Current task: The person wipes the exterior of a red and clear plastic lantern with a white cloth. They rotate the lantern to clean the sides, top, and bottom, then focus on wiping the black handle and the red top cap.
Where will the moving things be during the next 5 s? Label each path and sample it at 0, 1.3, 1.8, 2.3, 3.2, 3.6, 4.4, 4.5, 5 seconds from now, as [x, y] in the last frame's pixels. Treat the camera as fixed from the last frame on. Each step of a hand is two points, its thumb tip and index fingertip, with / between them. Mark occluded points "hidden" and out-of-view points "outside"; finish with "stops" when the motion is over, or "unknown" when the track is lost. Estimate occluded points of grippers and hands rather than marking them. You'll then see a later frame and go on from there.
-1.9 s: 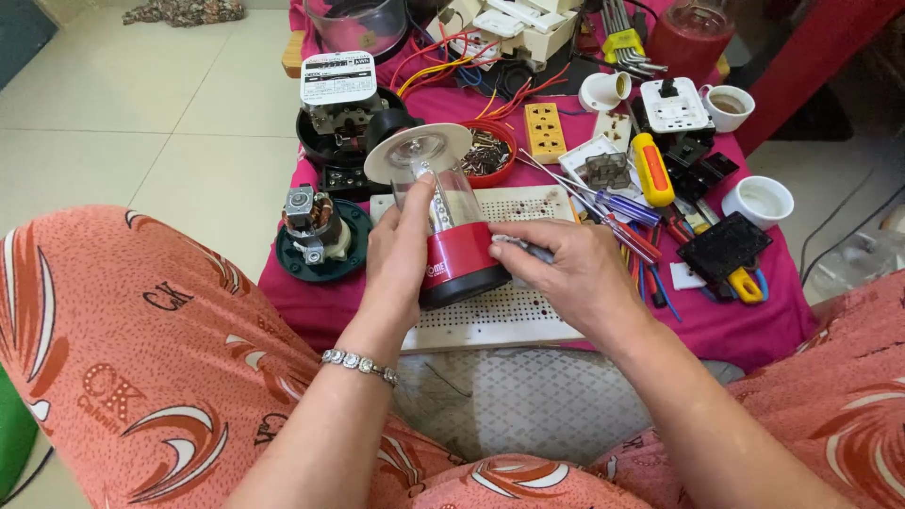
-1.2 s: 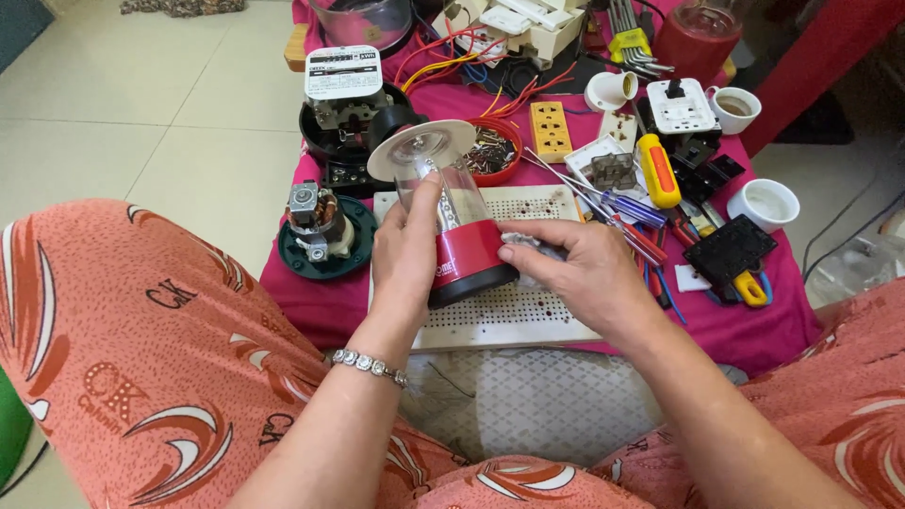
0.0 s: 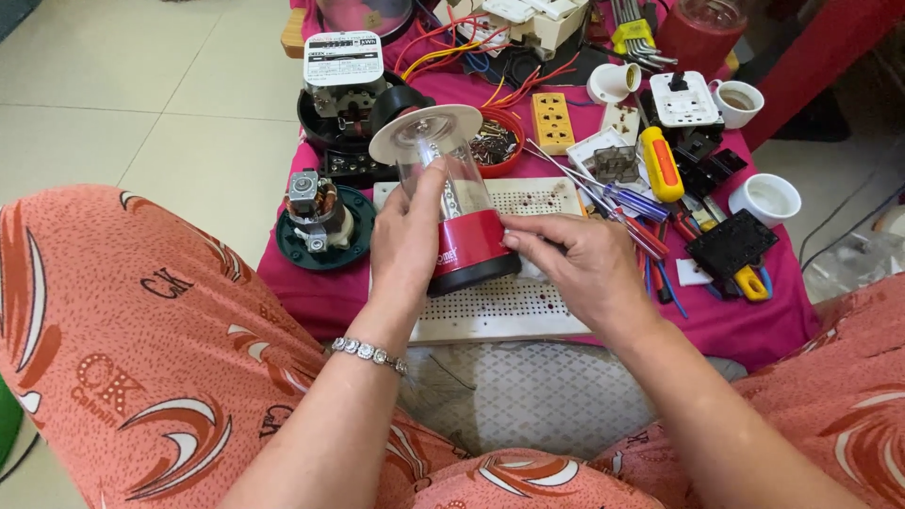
white cloth: [526, 260] [530, 262] [529, 263] [528, 260] [531, 267] [554, 267] [553, 199] [524, 200] [506, 195]
left hand: [453, 160]/[427, 183] [454, 158]/[424, 180] [461, 159]/[426, 179] [454, 156]/[421, 179] [455, 161]/[419, 182] [426, 151]/[424, 176] [435, 164]/[416, 161] [436, 165]/[419, 162] [415, 165]/[407, 163]
right hand: [518, 240]/[508, 226] [514, 241]/[509, 224] [514, 235]/[507, 222] [513, 245]/[510, 227] [517, 239]/[511, 225] [543, 216]/[534, 207] [544, 210]/[554, 172] [520, 225]/[517, 190] [510, 214]/[509, 189]

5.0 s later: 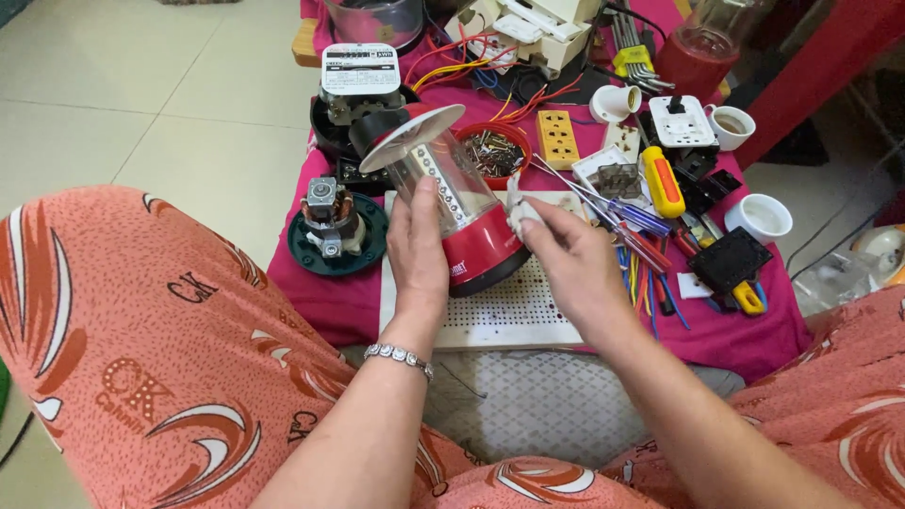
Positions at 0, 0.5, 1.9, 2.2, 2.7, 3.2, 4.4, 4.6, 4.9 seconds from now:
red and clear plastic lantern: [451, 204] [446, 201] [444, 201] [456, 206] [456, 202] [454, 202] [486, 182] [494, 183] [461, 187]
white cloth: [520, 209] [496, 187] [513, 219] [528, 222] [557, 213] [534, 227] [565, 195] [557, 177] [484, 220]
left hand: [436, 177]/[421, 174] [428, 176]/[419, 176] [434, 171]/[398, 179] [448, 179]/[405, 177] [439, 181]/[404, 179] [443, 178]/[406, 175] [471, 176]/[460, 170] [478, 169]/[465, 168] [456, 185]/[466, 170]
right hand: [525, 228]/[522, 204] [504, 198]/[499, 188] [513, 230]/[511, 210] [526, 222]/[527, 223] [552, 224]/[556, 211] [538, 233]/[537, 214] [549, 188]/[542, 204] [552, 178]/[545, 174] [482, 249]/[476, 193]

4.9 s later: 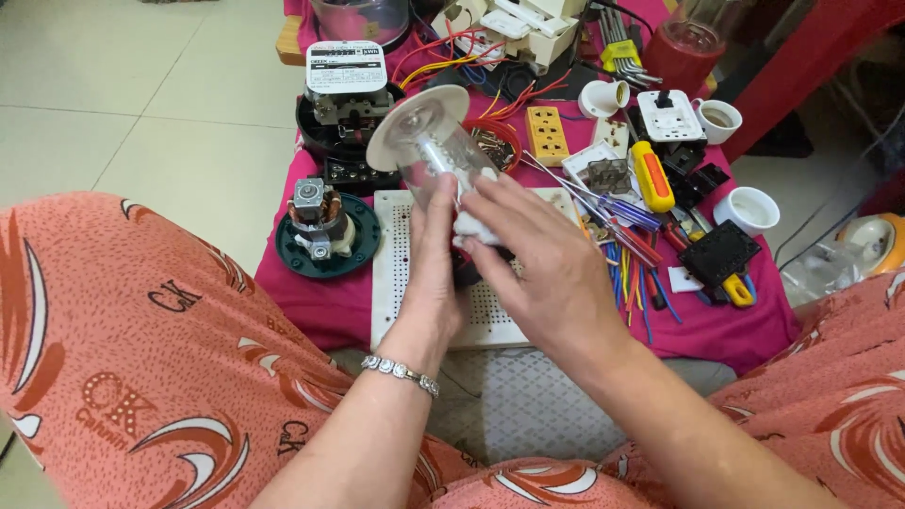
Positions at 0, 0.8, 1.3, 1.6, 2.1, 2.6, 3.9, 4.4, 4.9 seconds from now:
red and clear plastic lantern: [450, 187] [471, 195] [450, 182] [449, 180] [455, 181] [465, 166] [489, 181] [487, 176] [469, 170]
white cloth: [474, 221] [526, 184] [534, 212] [518, 207] [521, 223] hidden [553, 192] [543, 182] [551, 186]
left hand: [444, 185]/[454, 169] [497, 167]/[441, 178] [480, 167]/[411, 161] [485, 162]/[408, 154] [488, 176]/[420, 159] [452, 167]/[440, 155] [455, 183]/[483, 177] [458, 186]/[490, 187] [413, 160]/[488, 180]
right hand: [472, 249]/[465, 193] [519, 194]/[519, 171] [535, 230]/[534, 201] [519, 221]/[515, 189] [527, 237]/[521, 197] [549, 193]/[542, 186] [550, 206]/[536, 181] [544, 201]/[534, 173] [549, 194]/[542, 181]

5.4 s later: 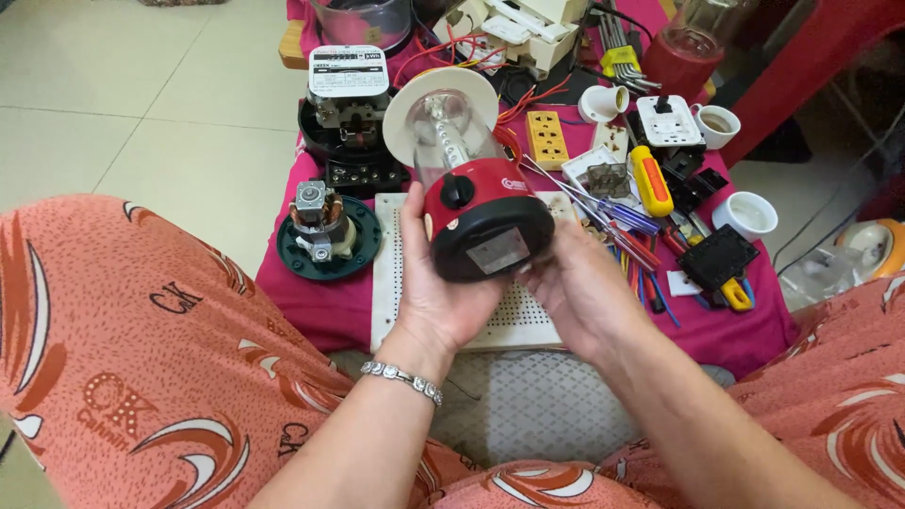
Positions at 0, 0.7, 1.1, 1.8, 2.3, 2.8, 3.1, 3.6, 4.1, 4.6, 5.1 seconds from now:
red and clear plastic lantern: [467, 180] [468, 189] [478, 198] [454, 187] [474, 188] [495, 196] [460, 185] [483, 191] [473, 184] [482, 163] [499, 170]
white cloth: [549, 200] [545, 220] [558, 177] [542, 210] [574, 205] [596, 192] [526, 252] [594, 198] [558, 192] [558, 195] [555, 185]
left hand: [410, 171]/[476, 183] [427, 151]/[500, 183] [450, 155]/[518, 188] [425, 138]/[487, 177] [451, 143]/[509, 184] [474, 148]/[535, 190] [435, 145]/[503, 183] [437, 152]/[503, 183] [447, 169]/[481, 195] [484, 158]/[460, 160] [519, 171]/[469, 156]
right hand: [537, 226]/[530, 221] [537, 236]/[547, 203] [547, 184]/[557, 157] [540, 220]/[548, 208] [564, 202]/[574, 186] [586, 193]/[598, 178] [512, 249]/[518, 235] [602, 183]/[608, 166] [565, 193]/[563, 174] [564, 197]/[548, 178] [557, 185]/[542, 172]

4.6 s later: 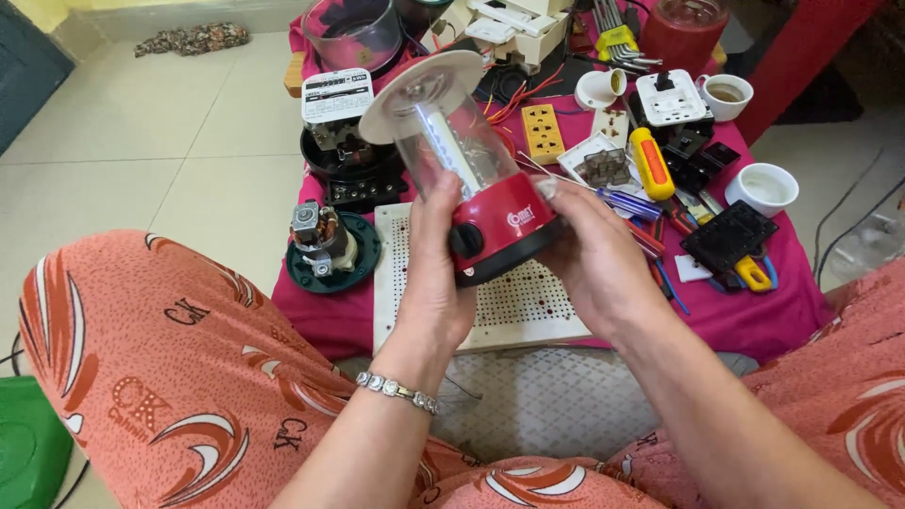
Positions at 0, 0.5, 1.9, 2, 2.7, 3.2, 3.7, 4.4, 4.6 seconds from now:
red and clear plastic lantern: [464, 167] [480, 171] [483, 178] [480, 173] [485, 166] [464, 157] [479, 183] [470, 175] [466, 173]
white cloth: [546, 188] [541, 179] [520, 210] [484, 231] [564, 190] [539, 184] [524, 196] [546, 186] [509, 211]
left hand: [451, 163]/[448, 166] [483, 173]/[455, 160] [465, 198]/[480, 184] [465, 192]/[484, 179] [441, 174]/[469, 180] [417, 174]/[480, 194] [474, 165]/[470, 179] [447, 170]/[476, 183] [454, 187]/[476, 181]
right hand: [550, 190]/[536, 172] [540, 179]/[529, 167] [520, 222]/[518, 176] [486, 244]/[473, 198] [557, 191]/[551, 165] [550, 195]/[531, 175] [527, 208]/[527, 168] [553, 194]/[543, 171] [513, 225]/[517, 172]

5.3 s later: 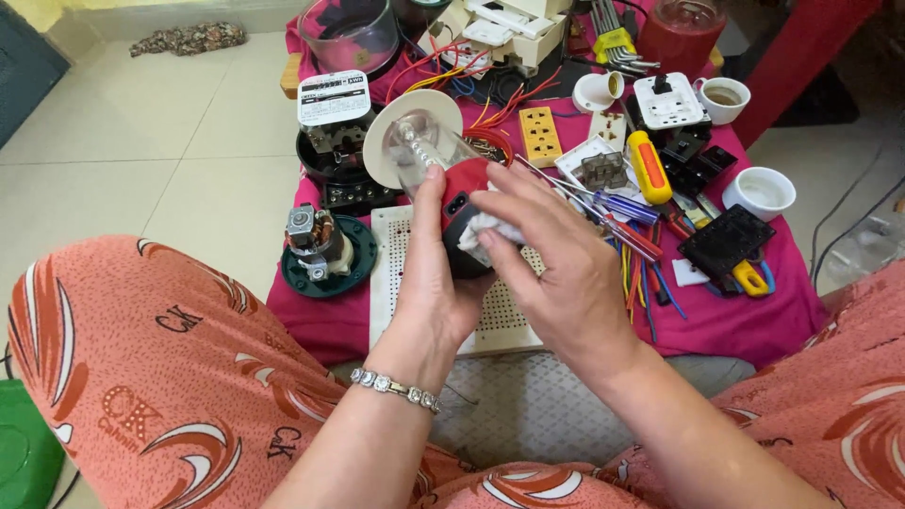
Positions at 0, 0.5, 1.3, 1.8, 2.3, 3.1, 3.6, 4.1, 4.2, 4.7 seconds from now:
red and clear plastic lantern: [447, 182] [435, 169] [457, 195] [450, 192] [421, 178] [451, 168] [460, 145] [470, 144] [468, 149] [432, 153]
white cloth: [485, 232] [517, 225] [498, 198] [505, 198] [485, 228] [538, 210] [526, 250] [554, 241] [577, 200] [520, 246]
left hand: [427, 173]/[472, 180] [405, 145]/[455, 174] [414, 168]/[488, 194] [416, 174]/[483, 176] [368, 166]/[440, 157] [423, 165]/[467, 166] [457, 171]/[457, 157] [480, 170]/[449, 149] [464, 177]/[458, 162] [414, 136]/[434, 148]
right hand: [484, 243]/[475, 196] [524, 228]/[526, 209] [493, 216]/[493, 197] [501, 218]/[504, 190] [485, 252]/[484, 226] [545, 207]/[545, 168] [546, 225]/[519, 213] [569, 205]/[558, 195] [575, 173]/[574, 149] [540, 208]/[500, 212]

